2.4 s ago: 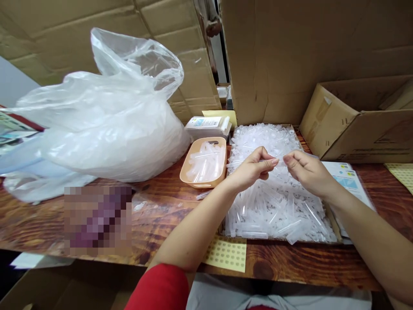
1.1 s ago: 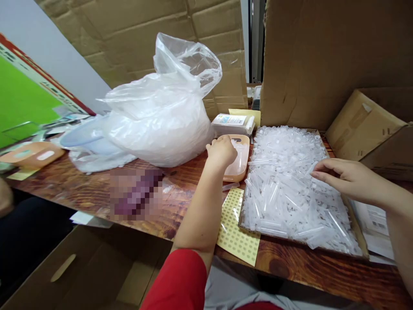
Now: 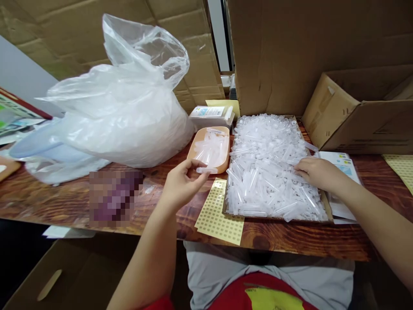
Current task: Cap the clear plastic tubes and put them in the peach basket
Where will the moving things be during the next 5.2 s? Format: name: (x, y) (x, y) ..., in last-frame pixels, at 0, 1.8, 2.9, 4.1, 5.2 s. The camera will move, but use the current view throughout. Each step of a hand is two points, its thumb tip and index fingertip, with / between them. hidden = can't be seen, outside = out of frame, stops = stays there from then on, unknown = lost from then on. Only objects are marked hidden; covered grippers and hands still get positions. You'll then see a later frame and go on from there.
clear plastic tube: (206, 170) (229, 146) (239, 153) (259, 160) (261, 164)
left hand: (210, 173)/(205, 170) (238, 143)/(230, 148) (251, 153)/(244, 149) (258, 161)/(247, 162) (267, 169)/(254, 167)
right hand: (297, 170)/(294, 173) (271, 154)/(262, 152) (269, 154)/(265, 152) (265, 162)/(270, 166) (263, 156)/(273, 170)

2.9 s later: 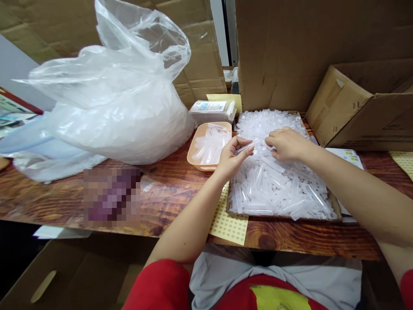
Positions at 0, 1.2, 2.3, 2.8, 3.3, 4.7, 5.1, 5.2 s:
clear plastic tube: (245, 148) (268, 155) (269, 159) (271, 163) hidden hidden hidden hidden
left hand: (259, 148)/(249, 145) (268, 156)/(254, 157) (277, 164)/(261, 162) (272, 169)/(263, 168) (209, 142)/(203, 142) (254, 156)/(251, 153) stops
right hand: (274, 150)/(269, 149) (275, 157)/(279, 162) (272, 150)/(281, 166) (275, 154)/(277, 163) (345, 190)/(344, 170) unknown

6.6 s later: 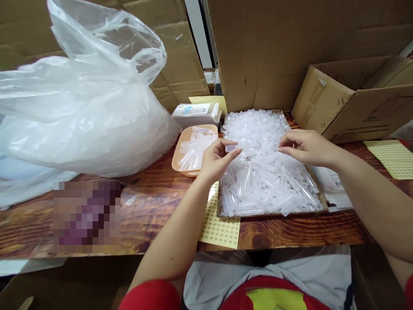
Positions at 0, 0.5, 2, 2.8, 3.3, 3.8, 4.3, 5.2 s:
clear plastic tube: (234, 147) (239, 146) (265, 173) (234, 143) (235, 148) (256, 155) (257, 155) (257, 160)
left hand: (244, 150)/(234, 146) (242, 148)/(237, 148) (271, 175)/(271, 177) (233, 141)/(232, 147) (234, 145)/(233, 150) (252, 153)/(249, 163) (255, 155)/(251, 165) (261, 160)/(253, 170)
right hand: (280, 150)/(283, 152) (291, 182)/(290, 189) (280, 175)/(282, 173) (255, 149)/(252, 148) (262, 151)/(258, 148) (268, 155)/(266, 153) (263, 160)/(265, 155) (258, 157)/(264, 163)

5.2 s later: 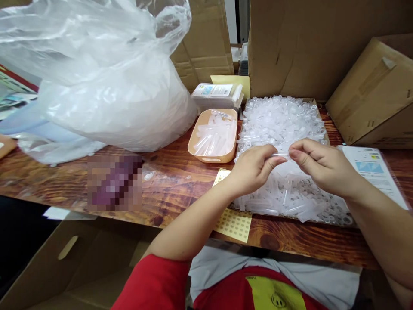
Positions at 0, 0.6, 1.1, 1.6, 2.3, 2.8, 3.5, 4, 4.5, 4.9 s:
small bunch of clear plastic tubes: hidden hidden hidden hidden (304, 168) (296, 173) (262, 147) (267, 147) (273, 153) (270, 155)
left hand: (289, 158)/(274, 167) (220, 133)/(214, 133) (275, 167)/(284, 158) (281, 155)/(283, 154) (303, 174)/(298, 171) (303, 179)/(297, 173) (268, 148)/(263, 144) (270, 151)/(263, 148) (279, 156)/(271, 156) (280, 158)/(270, 157)
right hand: (285, 154)/(289, 161) (308, 185)/(307, 191) (303, 182)/(299, 187) (318, 172)/(322, 176) (326, 172)/(338, 167) (314, 175)/(317, 171) (292, 136)/(286, 130) (290, 137)/(288, 131) (288, 148)/(296, 157) (287, 150)/(293, 154)

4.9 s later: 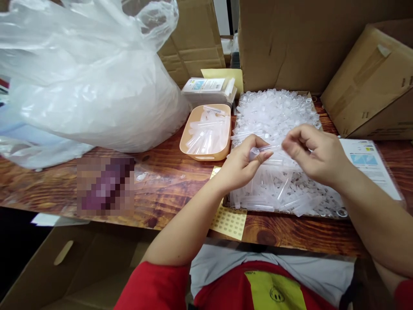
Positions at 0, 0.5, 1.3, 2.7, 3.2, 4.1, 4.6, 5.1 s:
small bunch of clear plastic tubes: (263, 151) (264, 153) (190, 127) (238, 140) (256, 153) (279, 165) (259, 151) (243, 139)
left hand: (273, 153)/(264, 153) (275, 154)/(265, 155) (204, 117)/(201, 126) (262, 139)/(253, 139) (281, 155)/(264, 155) (295, 162)/(274, 165) (281, 146)/(260, 148) (261, 137)/(249, 138)
right hand: (280, 144)/(287, 149) (274, 149)/(284, 157) (290, 134)/(294, 145) (305, 179)/(302, 187) (312, 173)/(311, 176) (308, 177)/(310, 169) (308, 152)/(306, 157) (302, 154)/(298, 157)

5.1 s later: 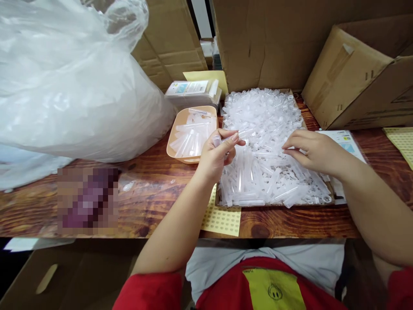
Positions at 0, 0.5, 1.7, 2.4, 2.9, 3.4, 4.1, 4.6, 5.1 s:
small bunch of clear plastic tubes: (227, 138) (225, 136) (241, 142) (238, 152) (189, 130) (216, 135) (253, 152) (253, 142) (257, 148)
left hand: (243, 134)/(234, 136) (241, 132)/(229, 136) (252, 138)/(238, 143) (254, 148)/(241, 151) (195, 129)/(188, 129) (223, 138)/(216, 140) (264, 157)/(250, 150) (259, 143)/(252, 142) (262, 149)/(264, 143)
right hand: (286, 148)/(283, 151) (271, 138)/(262, 137) (259, 143)/(262, 140) (255, 144)/(265, 152) (276, 131)/(282, 136) (295, 167)/(293, 175) (289, 165)/(289, 172) (293, 168)/(290, 176) (287, 170)/(283, 173)

